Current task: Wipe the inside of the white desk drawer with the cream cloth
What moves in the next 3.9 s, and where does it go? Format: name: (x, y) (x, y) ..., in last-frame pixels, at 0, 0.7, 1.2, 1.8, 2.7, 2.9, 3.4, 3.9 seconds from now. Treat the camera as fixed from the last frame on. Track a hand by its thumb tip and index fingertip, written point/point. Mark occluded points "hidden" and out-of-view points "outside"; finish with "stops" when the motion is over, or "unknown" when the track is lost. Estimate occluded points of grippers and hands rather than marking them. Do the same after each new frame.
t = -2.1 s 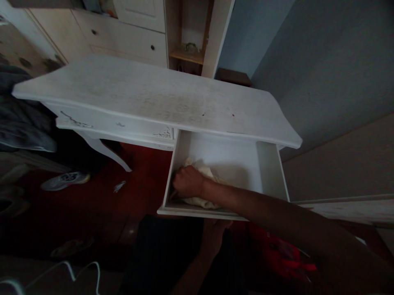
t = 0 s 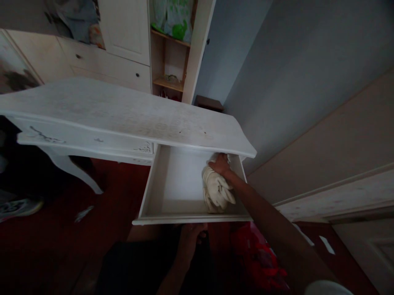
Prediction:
cream cloth: (217, 184) (219, 200) (201, 193) (180, 184) (206, 197) (205, 198) (202, 200) (203, 201)
white desk drawer: (196, 184) (195, 186) (192, 188) (192, 189) (191, 188) (190, 189) (185, 191) hidden
right hand: (210, 162)/(220, 155) (216, 182)/(219, 184) unknown

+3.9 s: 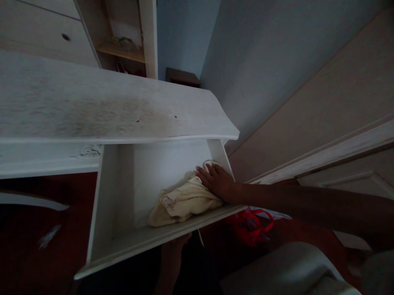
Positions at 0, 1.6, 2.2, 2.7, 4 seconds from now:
cream cloth: (187, 198) (175, 183) (153, 192) (156, 184) (148, 211)
white desk drawer: hidden (174, 189) (180, 186) (184, 186) (186, 185)
right hand: (209, 182)/(196, 176) (186, 155)/(180, 145) (142, 205)/(135, 173) (138, 165)/(142, 151) (149, 197)/(125, 192)

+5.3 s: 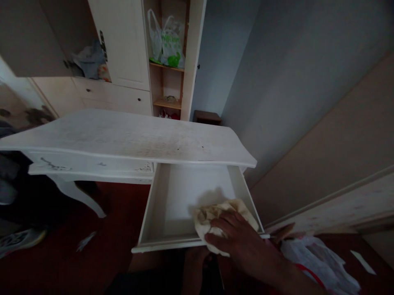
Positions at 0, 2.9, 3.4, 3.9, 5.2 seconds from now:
cream cloth: (223, 223) (203, 136) stops
white desk drawer: (201, 205) (201, 200) (200, 197) (196, 181) (198, 170)
left hand: (212, 235)/(212, 232) (202, 246)/(211, 248) (202, 224)/(215, 236) (199, 190)/(208, 195) (159, 133)/(161, 135)
right hand: (218, 246)/(205, 238) (206, 144)/(210, 130) unknown

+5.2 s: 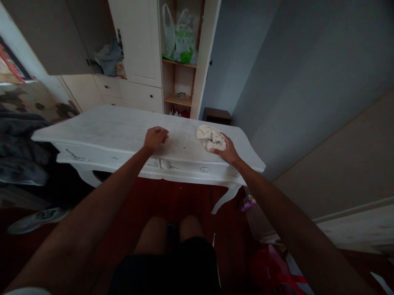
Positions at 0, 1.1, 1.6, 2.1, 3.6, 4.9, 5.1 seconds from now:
cream cloth: (211, 138) (237, 178) (202, 174) (174, 173) (177, 174) (230, 184) (218, 182)
right hand: (210, 151)/(219, 133) (242, 177)/(250, 171) (199, 177)/(204, 165) (162, 178)/(158, 167) (168, 176)/(165, 165) (232, 181)/(234, 169) (216, 179)/(219, 168)

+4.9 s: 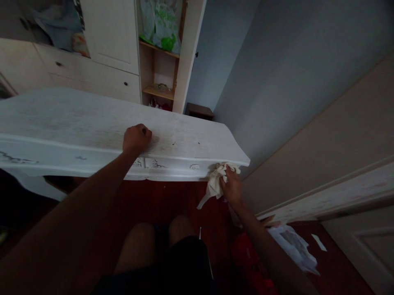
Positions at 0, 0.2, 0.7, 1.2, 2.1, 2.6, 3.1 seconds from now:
cream cloth: (220, 179) (208, 179) (166, 175) (194, 155) (193, 139) (197, 139) (197, 139)
right hand: (222, 177)/(224, 165) (207, 176)/(210, 164) (153, 178)/(152, 166) (208, 145)/(208, 132) (198, 143)/(201, 131) (208, 178)/(207, 188) (197, 163)/(191, 170)

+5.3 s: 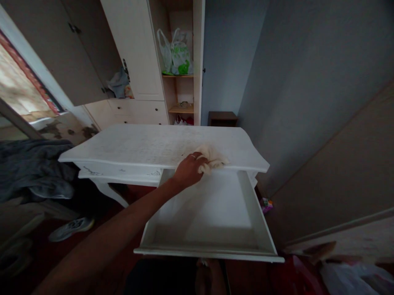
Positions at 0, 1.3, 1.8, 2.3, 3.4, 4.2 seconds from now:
cream cloth: (203, 157) (187, 177) (233, 185) (235, 215) (184, 222) (186, 206)
white desk drawer: (207, 215) (212, 215) (202, 212) (199, 209) (210, 212) (214, 219)
left hand: (202, 166)/(208, 160) (176, 170)/(169, 165) (237, 181)/(233, 169) (236, 230)/(249, 216) (161, 229)/(175, 224) (168, 194)/(179, 188)
right hand: (197, 259)/(196, 250) (209, 255)/(199, 263) (209, 255)/(201, 263) (210, 252)/(197, 265) (208, 253)/(199, 267) (209, 255)/(202, 264)

